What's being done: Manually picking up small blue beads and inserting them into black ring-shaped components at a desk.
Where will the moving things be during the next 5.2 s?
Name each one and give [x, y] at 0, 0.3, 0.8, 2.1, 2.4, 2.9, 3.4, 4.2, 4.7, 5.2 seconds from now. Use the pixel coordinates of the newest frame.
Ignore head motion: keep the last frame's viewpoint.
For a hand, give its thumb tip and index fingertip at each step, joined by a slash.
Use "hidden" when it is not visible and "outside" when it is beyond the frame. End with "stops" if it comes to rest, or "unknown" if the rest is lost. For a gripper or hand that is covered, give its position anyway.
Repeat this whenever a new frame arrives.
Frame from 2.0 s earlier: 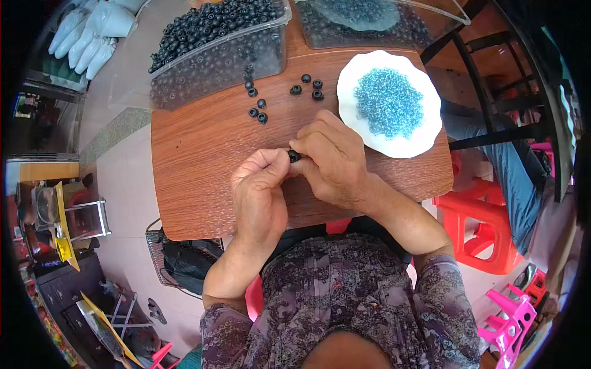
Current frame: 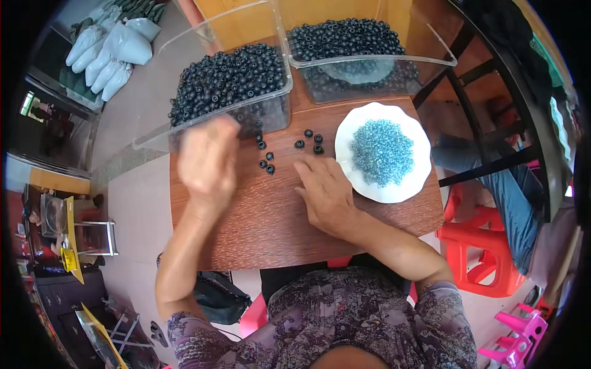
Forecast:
black ring bead: [260, 138] [260, 138] [260, 138] [260, 138] [260, 138] [260, 138] [270, 158] [291, 195] [297, 207] [301, 210]
black ring bead: [261, 145] [255, 138] [269, 158] [270, 170] stops
black ring bead: [270, 156] [270, 156] [271, 175] stops
black ring bead: [271, 169] [271, 169] [272, 190] stops
small blue bead: hidden hidden hidden hidden hidden [330, 210] [315, 211] [299, 196] hidden hidden
left hand: [235, 138]/[233, 125] [264, 162]/[258, 142] [266, 182]/[269, 163] [289, 237]/[288, 228] [282, 230]/[281, 222] [245, 166]/[243, 158] [273, 157]/[269, 152] [283, 192]/[287, 183] [287, 203]/[292, 198] [292, 218]/[297, 210]
right hand: [304, 189]/[300, 167] [291, 172]/[294, 137] [284, 189]/[282, 160] [387, 179]/[389, 174] [392, 177]/[394, 174] [339, 209]/[338, 204] [323, 211]/[323, 204] [308, 198]/[306, 191] [312, 210]/[306, 205] [310, 229]/[300, 217]

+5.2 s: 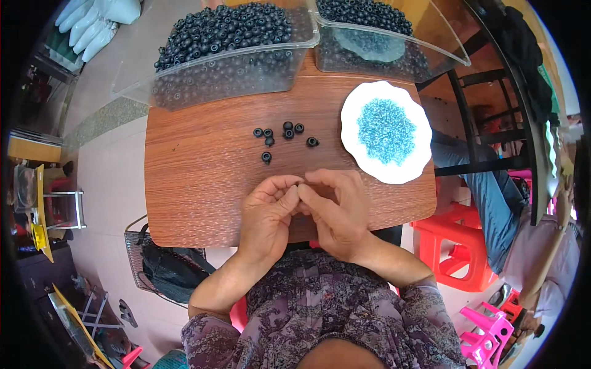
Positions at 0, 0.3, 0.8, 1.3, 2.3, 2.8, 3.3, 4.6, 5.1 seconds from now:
black ring bead: [305, 180] [308, 182] [313, 187] [342, 210] [339, 225] [340, 221] [341, 217] [328, 180] [329, 187]
small black insert: hidden hidden hidden hidden hidden hidden hidden [357, 171] [343, 182]
left hand: [292, 188]/[297, 179] [291, 187]/[299, 180] [307, 188]/[315, 180] [339, 206]/[344, 203] [333, 219]/[346, 216] [332, 220]/[345, 218] [335, 211]/[346, 209] [321, 177]/[331, 170] [321, 187]/[330, 179]
right hand: [312, 201]/[305, 187] [311, 211]/[305, 189] [382, 146]/[385, 133] [416, 18]/[412, 16] [357, 21]/[351, 21] [355, 29]/[351, 24] [364, 22]/[356, 18] [362, 177]/[353, 170] [349, 192]/[349, 177]

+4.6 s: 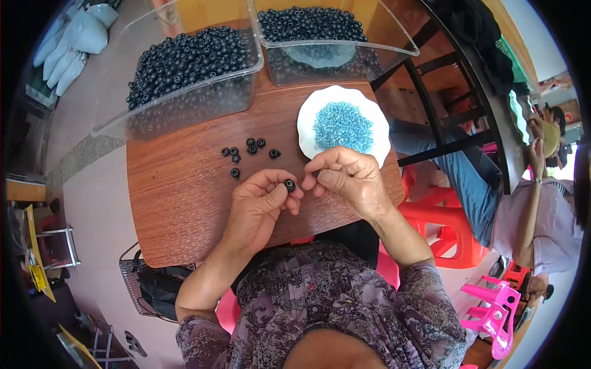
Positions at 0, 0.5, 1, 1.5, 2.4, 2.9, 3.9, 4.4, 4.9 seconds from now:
black ring bead: [290, 185] [291, 191] [289, 189] [284, 189] [267, 181] [238, 180] [160, 125] hidden hidden
small black insert: [314, 173] [301, 185] [297, 186] hidden hidden hidden hidden hidden hidden
left hand: [283, 184]/[292, 176] [285, 193]/[292, 184] [287, 195]/[287, 181] [278, 192]/[280, 182] [259, 180]/[263, 174] [223, 184]/[232, 174] [159, 129]/[151, 118] [204, 145]/[207, 130] [222, 158]/[221, 150]
right hand: [320, 178]/[310, 173] [308, 193]/[306, 180] [302, 193]/[297, 180] [295, 190]/[290, 178] [274, 192]/[272, 172] [247, 184]/[242, 167] [259, 169]/[253, 143] [279, 161]/[273, 153] [272, 166]/[267, 158]

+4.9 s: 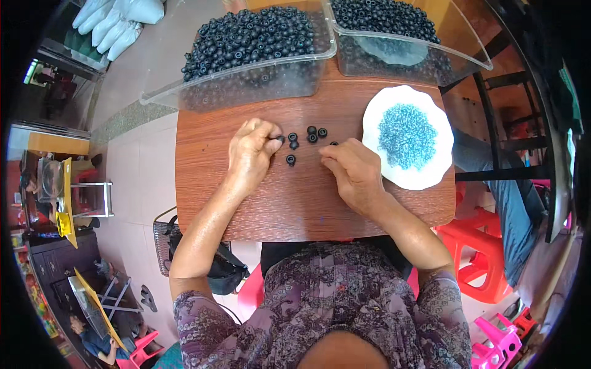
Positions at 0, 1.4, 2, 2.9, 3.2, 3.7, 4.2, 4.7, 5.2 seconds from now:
black ring bead: [281, 139] [325, 155] [354, 197] [359, 203] [359, 203] [360, 204] [358, 195] [347, 171] [328, 182]
small black insert: hidden hidden hidden hidden hidden hidden [398, 6] [377, 150] [340, 188]
left hand: [279, 142]/[278, 134] [320, 152]/[331, 146] [350, 196]/[357, 193] [356, 199]/[365, 200] [354, 201]/[366, 199] [355, 202]/[367, 198] [355, 195]/[362, 193] [342, 173]/[350, 166] [317, 183]/[327, 172]
right hand: [330, 160]/[327, 151] [338, 161]/[333, 146] [402, 13]/[398, 9] [385, 32]/[382, 35] [371, 47]/[371, 45] [379, 42]/[378, 45] [399, 4]/[396, 7] [382, 154]/[375, 138] [343, 198]/[343, 184]

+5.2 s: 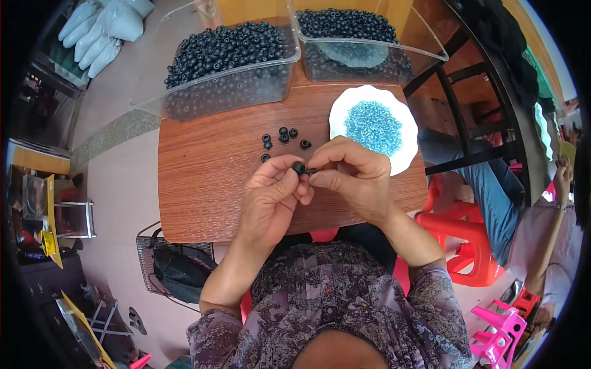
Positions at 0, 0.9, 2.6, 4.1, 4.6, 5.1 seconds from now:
black ring bead: [299, 168] [287, 168] [299, 175] [292, 167] [274, 158] [274, 158]
small black insert: [310, 172] hidden hidden hidden [280, 182] [284, 178]
left hand: [289, 170]/[297, 160] [281, 169]/[286, 159] [293, 172]/[299, 172] [283, 167]/[291, 163] [265, 160]/[275, 158] [263, 160]/[279, 151]
right hand: [314, 182]/[313, 167] [300, 169]/[299, 159] [357, 146]/[354, 141] [306, 172]/[301, 160] [298, 185]/[286, 172] [288, 183]/[286, 177]

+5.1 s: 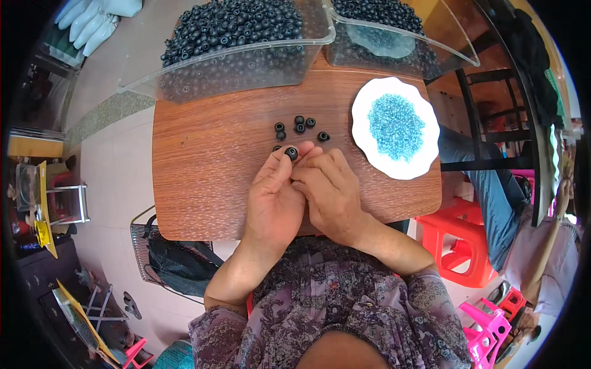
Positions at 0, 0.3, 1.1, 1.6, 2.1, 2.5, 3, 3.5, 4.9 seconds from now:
black ring bead: [291, 154] [282, 150] [288, 171] [291, 172] [282, 169] [296, 161] [309, 162] [304, 163] [213, 10]
left hand: [278, 157]/[297, 147] [274, 155]/[288, 145] [278, 173]/[285, 162] [284, 176]/[288, 164] [275, 172]/[278, 165] [283, 163]/[292, 159] [295, 161]/[302, 160] [294, 161]/[299, 163] [217, 16]/[206, 8]
right hand: [304, 183]/[303, 177] [311, 178]/[308, 168] [302, 173]/[297, 162] [301, 168]/[295, 161] [292, 177]/[287, 155] [304, 167]/[300, 145] [312, 170]/[315, 150] [301, 169]/[308, 154] [369, 177]/[355, 142]

